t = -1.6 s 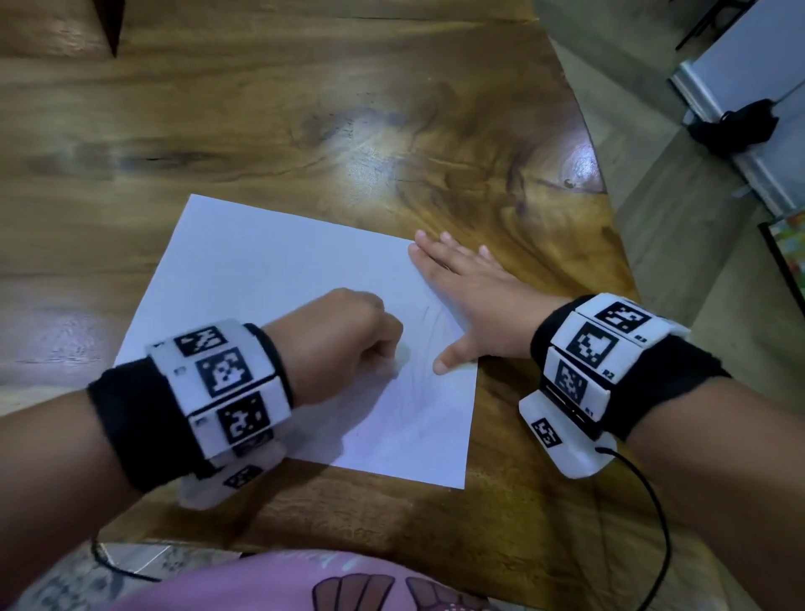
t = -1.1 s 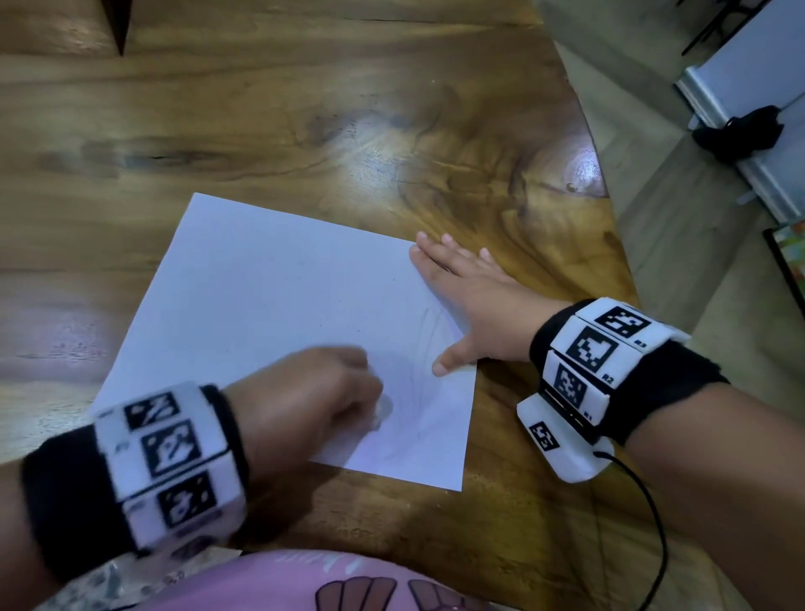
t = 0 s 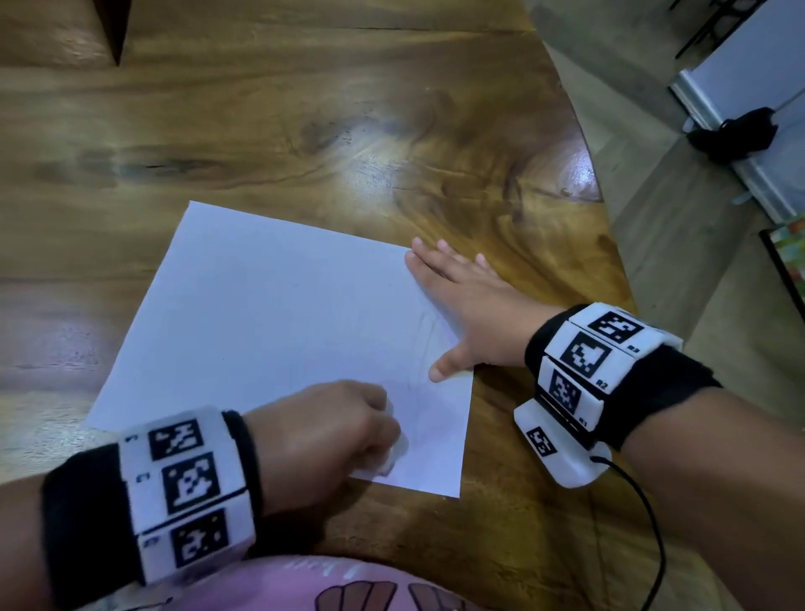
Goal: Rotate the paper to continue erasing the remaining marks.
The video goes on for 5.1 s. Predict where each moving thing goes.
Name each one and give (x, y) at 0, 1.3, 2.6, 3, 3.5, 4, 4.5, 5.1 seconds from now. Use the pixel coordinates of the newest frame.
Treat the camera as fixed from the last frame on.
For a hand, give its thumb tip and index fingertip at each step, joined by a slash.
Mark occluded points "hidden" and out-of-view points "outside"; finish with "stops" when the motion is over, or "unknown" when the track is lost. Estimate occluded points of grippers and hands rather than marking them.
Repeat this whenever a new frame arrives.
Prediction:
small white eraser: (381, 465) (383, 467) (375, 447) (415, 301) (418, 288) (416, 284) (416, 270) (425, 365)
left hand: (393, 447)/(373, 462) (382, 457)/(369, 464) (365, 439)/(378, 445) (411, 295)/(420, 287) (421, 290)/(423, 281) (419, 279)/(421, 270) (423, 266)/(421, 260) (424, 355)/(420, 361)
right hand: (423, 378)/(403, 247) (422, 390)/(405, 247) (422, 388)/(412, 245) (432, 394)/(453, 255) (433, 394)/(452, 257) (437, 415)/(455, 258) stops

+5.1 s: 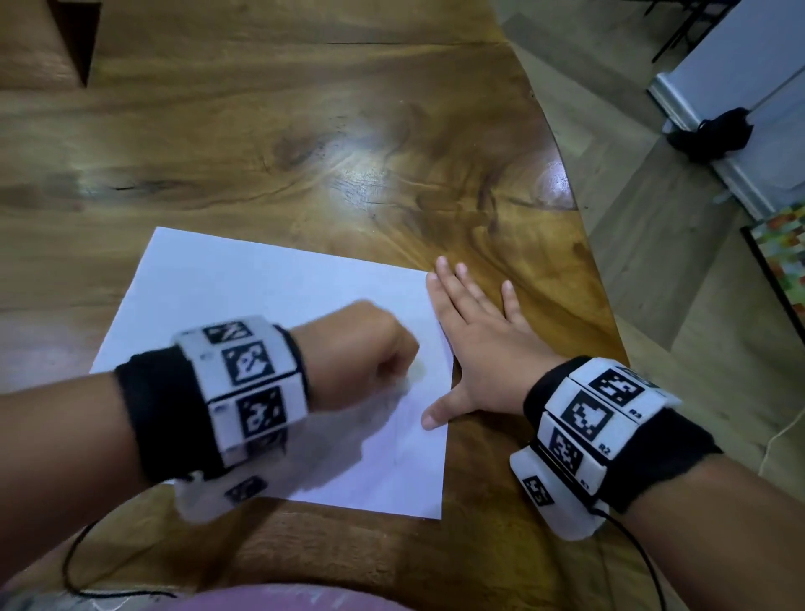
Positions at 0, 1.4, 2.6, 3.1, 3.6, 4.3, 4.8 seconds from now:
small white eraser: (400, 382) (402, 357) (423, 302) (431, 336) (412, 378) (400, 399) (410, 403)
left hand: (399, 372)/(395, 378) (404, 350)/(402, 352) (429, 295)/(426, 291) (436, 325)/(434, 328) (412, 363)/(401, 372) (391, 383)/(391, 390) (405, 386)/(409, 393)
right hand: (416, 433)/(429, 271) (416, 432)/(428, 270) (420, 433)/(446, 277) stops

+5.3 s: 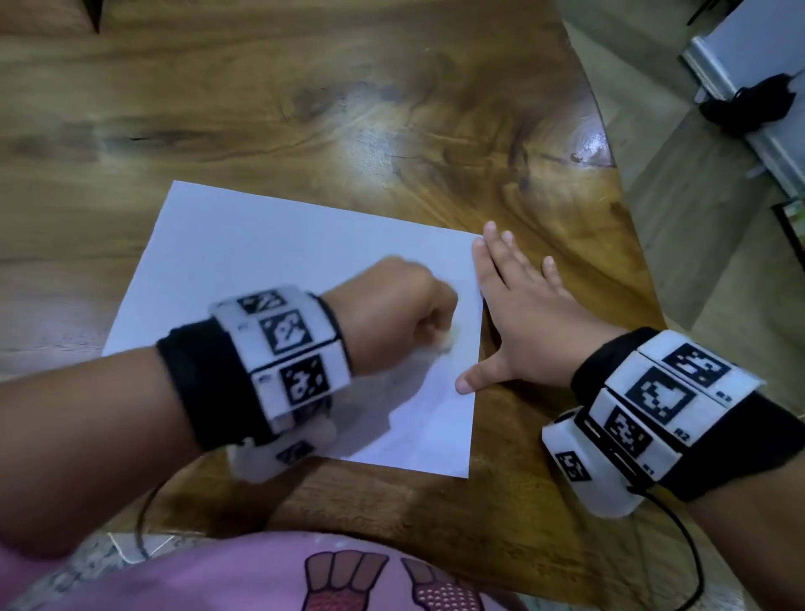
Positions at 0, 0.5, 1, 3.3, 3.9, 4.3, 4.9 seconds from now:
small white eraser: (441, 341) (423, 423) (433, 429) (409, 375) (429, 365) (406, 385) (340, 432)
left hand: (442, 332)/(446, 335) (398, 427)/(382, 441) (427, 415)/(416, 432) (402, 370)/(401, 368) (435, 351)/(431, 350) (403, 375)/(399, 378) (333, 415)/(336, 415)
right hand: (448, 397)/(476, 238) (446, 389)/(458, 243) (441, 432)/(449, 269) stops

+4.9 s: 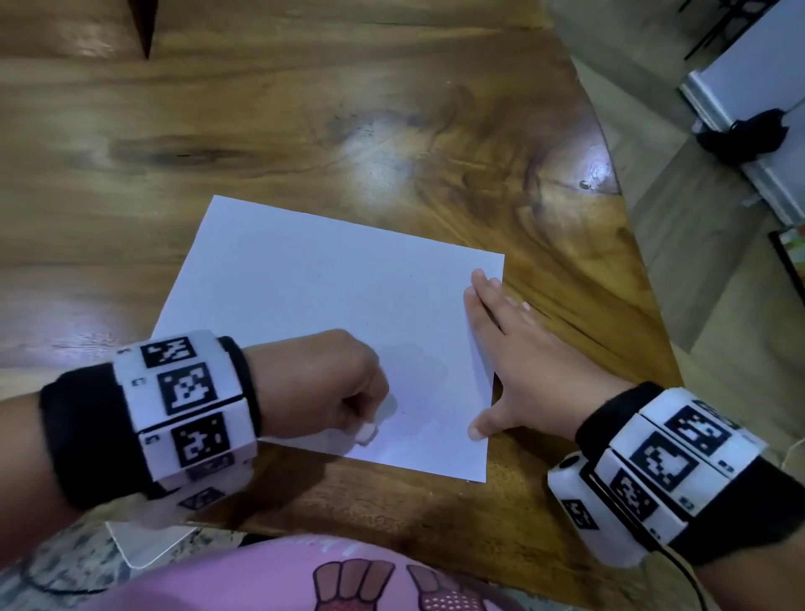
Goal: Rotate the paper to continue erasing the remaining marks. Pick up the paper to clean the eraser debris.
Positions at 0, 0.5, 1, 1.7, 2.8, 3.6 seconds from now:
white paper sheet: (336, 321) (336, 321) (336, 321) (336, 321) (330, 347) (337, 346)
small white eraser: (365, 433) (399, 430) (426, 356) (429, 343) (328, 151) (328, 151)
left hand: (358, 418)/(361, 418) (383, 413)/(393, 418) (432, 354)/(423, 345) (433, 337)/(434, 332) (247, 247)/(255, 200) (170, 319)/(169, 261)
right hand: (458, 437)/(466, 282) (459, 438)/(465, 282) (459, 437)/(465, 281) (457, 436)/(464, 277) (450, 308)/(474, 252) (475, 282)/(461, 277)

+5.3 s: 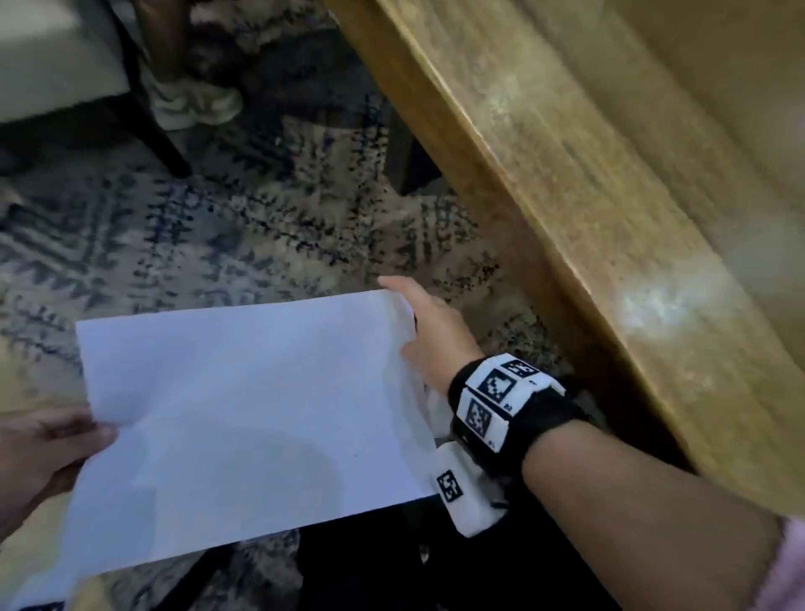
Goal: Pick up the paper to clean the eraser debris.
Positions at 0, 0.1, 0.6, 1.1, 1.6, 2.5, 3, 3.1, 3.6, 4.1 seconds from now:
white paper sheet: (252, 422) (272, 422) (313, 419) (339, 381) (333, 407) (344, 404) (346, 409) (337, 403) (339, 406) (351, 394)
right hand: (416, 337)/(377, 282) (401, 344)/(378, 292) (406, 355)/(389, 326) (302, 418)/(302, 376) (347, 399)/(353, 378) (388, 406)/(399, 387) (374, 402)/(388, 378) (328, 412)/(333, 377) (348, 391)/(354, 374) (335, 440)/(329, 412)

